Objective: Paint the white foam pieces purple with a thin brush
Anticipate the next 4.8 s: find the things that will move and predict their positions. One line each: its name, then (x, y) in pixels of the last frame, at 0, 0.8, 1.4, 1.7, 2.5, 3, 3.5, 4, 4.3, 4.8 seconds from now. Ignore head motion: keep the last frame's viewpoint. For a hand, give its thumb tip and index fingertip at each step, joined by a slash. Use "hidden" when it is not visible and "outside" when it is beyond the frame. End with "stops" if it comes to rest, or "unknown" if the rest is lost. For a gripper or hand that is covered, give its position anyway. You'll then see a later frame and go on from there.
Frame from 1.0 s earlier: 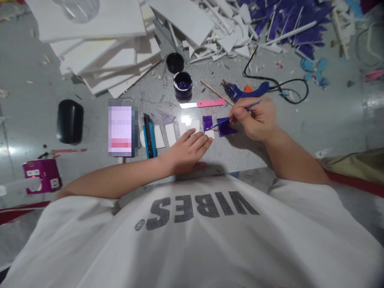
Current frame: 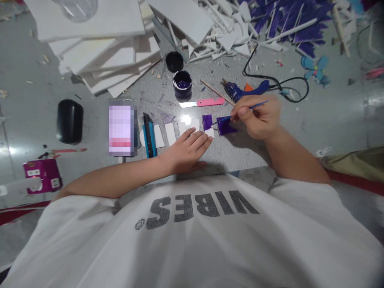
thin blue paintbrush: (238, 114) (241, 112) (238, 114) (242, 112) (240, 115) (234, 120) (241, 116) (241, 115) (246, 107) (237, 88)
right hand: (234, 110)/(229, 119) (237, 109)/(231, 117) (234, 112)/(228, 120) (238, 109)/(232, 118) (235, 115)/(231, 120) (229, 118)/(225, 125) (237, 112)/(230, 120) (237, 112)/(233, 118) (248, 99)/(237, 110) (244, 80)/(234, 86)

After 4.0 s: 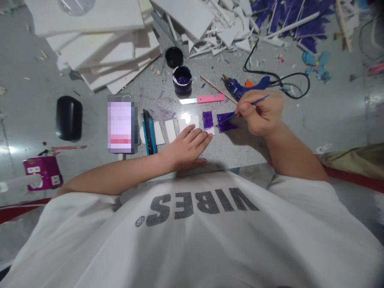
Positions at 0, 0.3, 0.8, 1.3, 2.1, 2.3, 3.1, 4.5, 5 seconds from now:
thin blue paintbrush: (242, 110) (247, 103) (238, 83) (218, 61) (203, 65) (204, 64) (247, 103) (233, 117) (233, 118)
left hand: (205, 158)/(212, 136) (204, 158)/(212, 135) (206, 157)/(216, 137) (207, 173)/(216, 142) (209, 173)/(216, 142) (208, 173)/(216, 143) (205, 172)/(214, 144) stops
right hand: (238, 108)/(233, 115) (248, 94)/(238, 106) (245, 75)/(235, 82) (211, 66)/(209, 62) (189, 65)/(195, 70) (188, 65)/(195, 69) (235, 107)/(227, 111) (221, 122)/(219, 125) (221, 123)/(222, 124)

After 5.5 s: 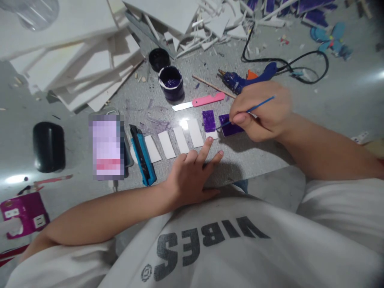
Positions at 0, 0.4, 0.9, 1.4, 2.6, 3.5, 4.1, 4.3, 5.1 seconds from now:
thin blue paintbrush: (244, 114) (245, 115) (249, 102) (259, 102) (244, 115) (242, 113) (250, 109) (247, 111) (251, 109)
right hand: (229, 122)/(229, 124) (229, 122)/(227, 122) (231, 110)/(224, 111) (233, 113)/(226, 113) (226, 123)/(222, 127) (227, 123)/(221, 124) (231, 118)/(222, 120) stops

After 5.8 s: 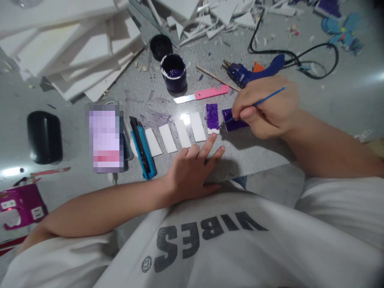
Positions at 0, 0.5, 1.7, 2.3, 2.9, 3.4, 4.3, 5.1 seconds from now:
thin blue paintbrush: (252, 106) (259, 102) (250, 107) (250, 110) (254, 104) (254, 107) (252, 104) (256, 102)
right hand: (239, 115)/(228, 118) (238, 112)/(228, 113) (232, 117)/(227, 119) (232, 120)/(223, 123) (231, 116)/(225, 119) (233, 119)/(226, 121) (232, 113)/(228, 118) (234, 114)/(231, 117)

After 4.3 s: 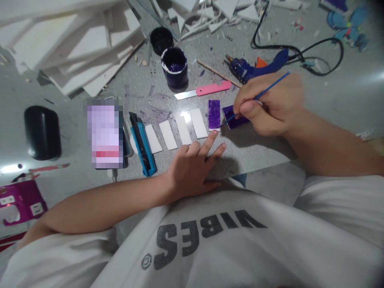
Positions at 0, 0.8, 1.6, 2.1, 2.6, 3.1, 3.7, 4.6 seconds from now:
thin blue paintbrush: (255, 99) (259, 98) (260, 98) (251, 104) (251, 104) (264, 91) (254, 98) (255, 103)
right hand: (235, 109)/(230, 115) (237, 110)/(233, 113) (237, 111)/(227, 115) (233, 116)/(226, 119) (236, 113)/(227, 114) (233, 109)/(231, 104) (227, 114)/(229, 110) (232, 112)/(232, 115)

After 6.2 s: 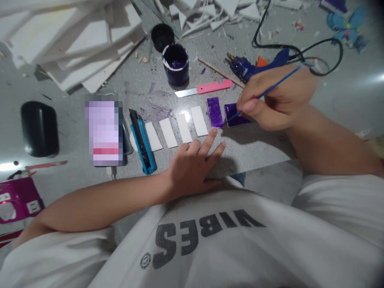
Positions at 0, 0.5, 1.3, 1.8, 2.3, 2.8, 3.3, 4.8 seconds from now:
thin blue paintbrush: (262, 95) (260, 94) (254, 100) (255, 99) (256, 97) (255, 95) (269, 87) (296, 50)
left hand: (214, 179)/(222, 145) (214, 179)/(222, 145) (215, 178)/(222, 145) (215, 178)/(221, 145) (213, 167)/(216, 136) (211, 166)/(214, 135) (212, 165)/(213, 134) (212, 164)/(211, 133)
right hand: (236, 108)/(236, 110) (238, 104)/(235, 107) (233, 108)/(229, 112) (234, 107)/(231, 111) (235, 106)/(230, 110) (235, 104)/(230, 106) (244, 98)/(238, 104) (272, 54)/(242, 73)

